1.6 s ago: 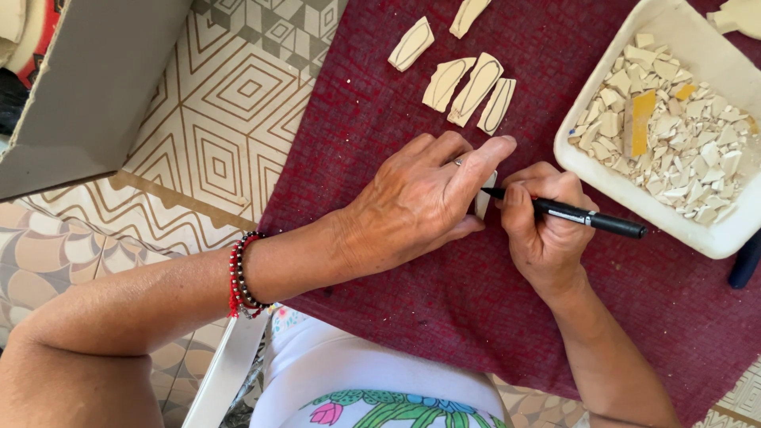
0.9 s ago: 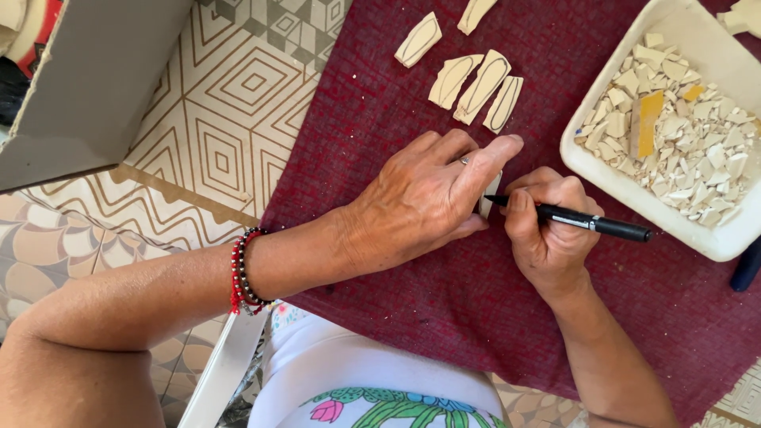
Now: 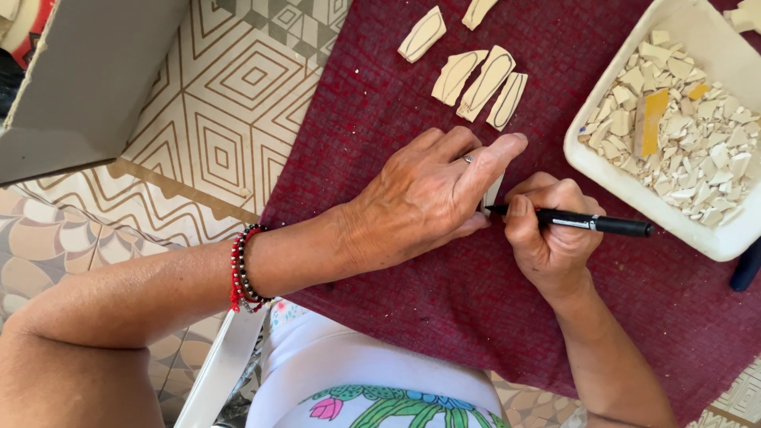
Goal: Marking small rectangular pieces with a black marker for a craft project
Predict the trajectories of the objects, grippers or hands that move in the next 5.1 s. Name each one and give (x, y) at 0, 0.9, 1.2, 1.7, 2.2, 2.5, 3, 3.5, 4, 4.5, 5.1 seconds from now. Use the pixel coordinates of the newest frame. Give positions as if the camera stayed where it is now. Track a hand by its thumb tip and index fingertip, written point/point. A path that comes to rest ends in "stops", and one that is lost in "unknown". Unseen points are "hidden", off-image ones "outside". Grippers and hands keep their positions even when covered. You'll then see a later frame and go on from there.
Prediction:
black marker pen: (570, 220) (631, 211) (593, 220) (586, 219) (587, 230) (579, 247) (575, 246) (624, 247) (589, 237) (579, 232) (577, 237)
narrow cream ceramic shard with outline: (491, 191) (494, 192) (494, 197) (492, 195) (491, 196) (491, 195) (491, 194) (498, 185) (520, 27) outside outside
left hand: (486, 217)/(516, 136) (484, 221)/(521, 141) (489, 221)/(523, 149) (487, 221)/(518, 146) (486, 220)/(517, 147) (485, 225)/(514, 148) (487, 223)/(512, 148) (490, 216)/(525, 148) (513, 79)/outside (559, 39)/outside outside
right hand: (517, 194)/(525, 209) (586, 183)/(581, 179) (548, 191)/(551, 189) (542, 189)/(545, 190) (541, 200)/(539, 202) (527, 228)/(525, 227) (526, 224)/(522, 224) (573, 221)/(572, 216) (544, 218)/(543, 212) (541, 219)/(547, 214) (548, 232)/(553, 229)

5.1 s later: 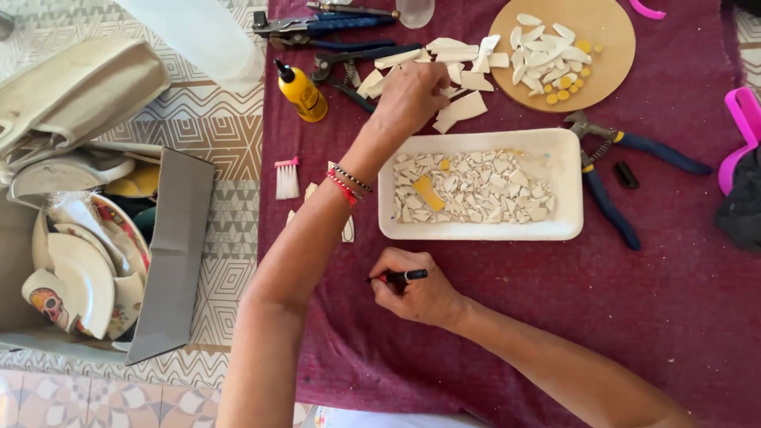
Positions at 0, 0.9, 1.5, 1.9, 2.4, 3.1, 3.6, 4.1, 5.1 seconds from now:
black marker pen: (398, 276) (439, 261) (403, 260) (394, 254) (399, 255) (406, 252) (411, 253) (409, 253) (393, 267)
plain tapered cream ceramic shard: hidden (339, 242) (337, 276) (337, 270) (351, 256) (352, 272) (372, 282) (367, 277) (367, 277)
left hand: (441, 98)/(440, 93) (342, 252)/(347, 249) (348, 309)/(353, 297) (350, 295)/(350, 276) (360, 276)/(351, 275) (355, 312)/(373, 311) (364, 279)/(364, 265) (323, 275)/(335, 276) (345, 301)/(355, 294)
right hand: (375, 281)/(375, 279) (409, 249)/(405, 246) (372, 260)/(379, 254) (369, 252)/(374, 251) (371, 252)/(377, 247) (377, 250)/(383, 246) (381, 249)/(388, 245) (380, 250)/(385, 244) (368, 269)/(374, 263)

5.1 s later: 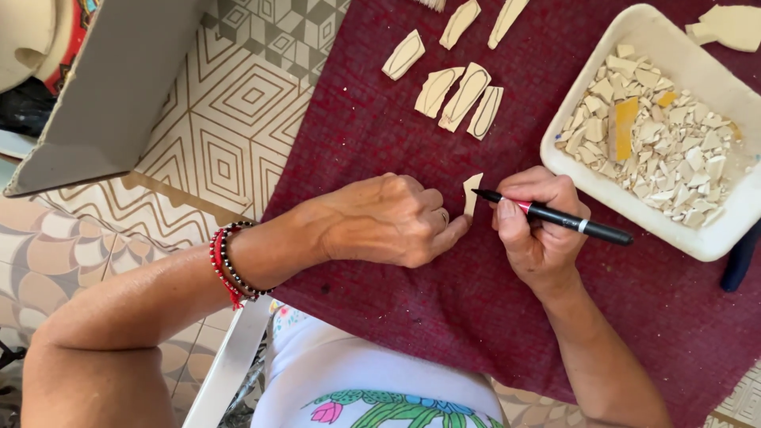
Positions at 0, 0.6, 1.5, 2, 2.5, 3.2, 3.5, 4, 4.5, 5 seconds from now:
black marker pen: (552, 215) (542, 222) (542, 218) (545, 172) outside outside outside outside outside (504, 55)
clear spray bottle: hidden hidden hidden hidden outside outside (635, 30) (571, 4) hidden hidden
left hand: (446, 224)/(461, 219) (444, 222)/(458, 219) (445, 221)/(458, 218) (540, 240)/(529, 233) outside outside outside outside outside (511, 85)/(508, 91)
right hand: (505, 197)/(510, 191) (497, 200)/(504, 197) (495, 199)/(504, 197) (523, 215)/(516, 161) outside outside outside outside unknown

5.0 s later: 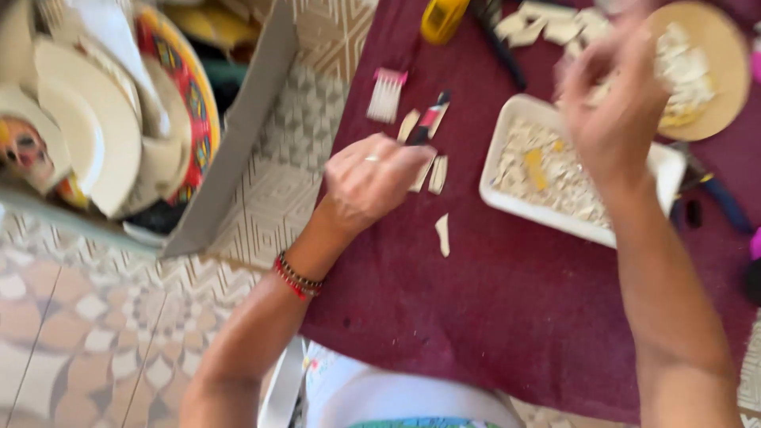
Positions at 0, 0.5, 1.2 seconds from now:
black marker pen: (421, 134) (529, 199) (501, 225)
left hand: (429, 148)/(428, 151) (448, 284)/(457, 281) (441, 276)/(446, 247)
right hand: (591, 57)/(606, 32) (507, 197)/(504, 177) (465, 220)/(470, 220)

